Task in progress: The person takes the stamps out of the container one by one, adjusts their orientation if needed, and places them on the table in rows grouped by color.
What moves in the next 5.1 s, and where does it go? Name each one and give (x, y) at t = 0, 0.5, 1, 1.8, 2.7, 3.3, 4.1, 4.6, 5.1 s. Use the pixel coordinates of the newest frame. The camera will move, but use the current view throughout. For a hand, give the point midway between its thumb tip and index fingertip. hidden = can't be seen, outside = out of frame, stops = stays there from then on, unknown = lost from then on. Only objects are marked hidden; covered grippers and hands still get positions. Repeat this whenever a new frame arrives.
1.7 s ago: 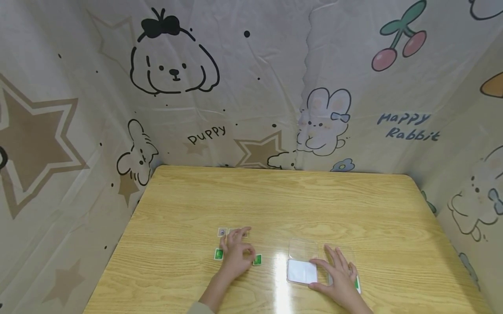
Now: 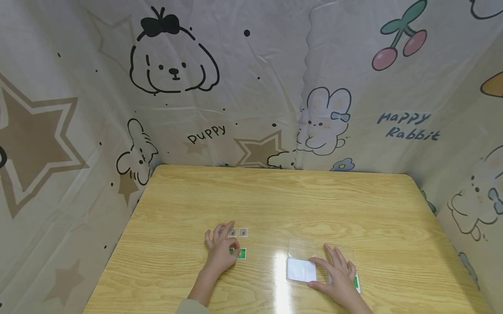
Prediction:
left hand: (239, 248) (239, 248) (240, 249) (240, 248) (242, 247) (248, 247) (268, 250) (286, 252) (303, 259)

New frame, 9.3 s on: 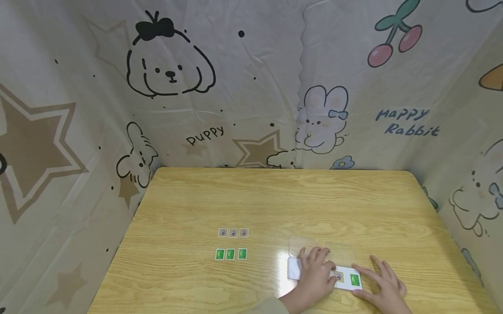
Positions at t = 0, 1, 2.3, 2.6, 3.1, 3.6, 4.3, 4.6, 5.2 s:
gray-brown stamp: (339, 277) (338, 276) (338, 275) (338, 276) (335, 272) (329, 267) (313, 256) (306, 253) (294, 247)
left hand: (333, 270) (331, 273) (330, 270) (330, 269) (327, 265) (322, 260) (306, 251) (300, 247) (288, 243)

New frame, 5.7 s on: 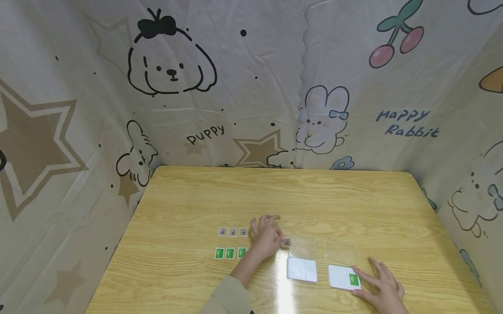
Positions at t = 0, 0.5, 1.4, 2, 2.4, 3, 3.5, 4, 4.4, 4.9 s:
gray-brown stamp: (285, 243) (277, 237) (262, 231) (257, 231) stops
left hand: (281, 238) (273, 231) (260, 226) (254, 226) (252, 226) stops

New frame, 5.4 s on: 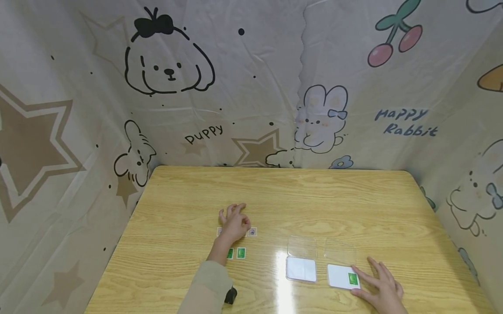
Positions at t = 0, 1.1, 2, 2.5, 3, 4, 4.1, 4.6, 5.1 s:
left hand: (250, 225) (277, 229) (297, 245) (312, 256) (328, 261) (347, 271) stops

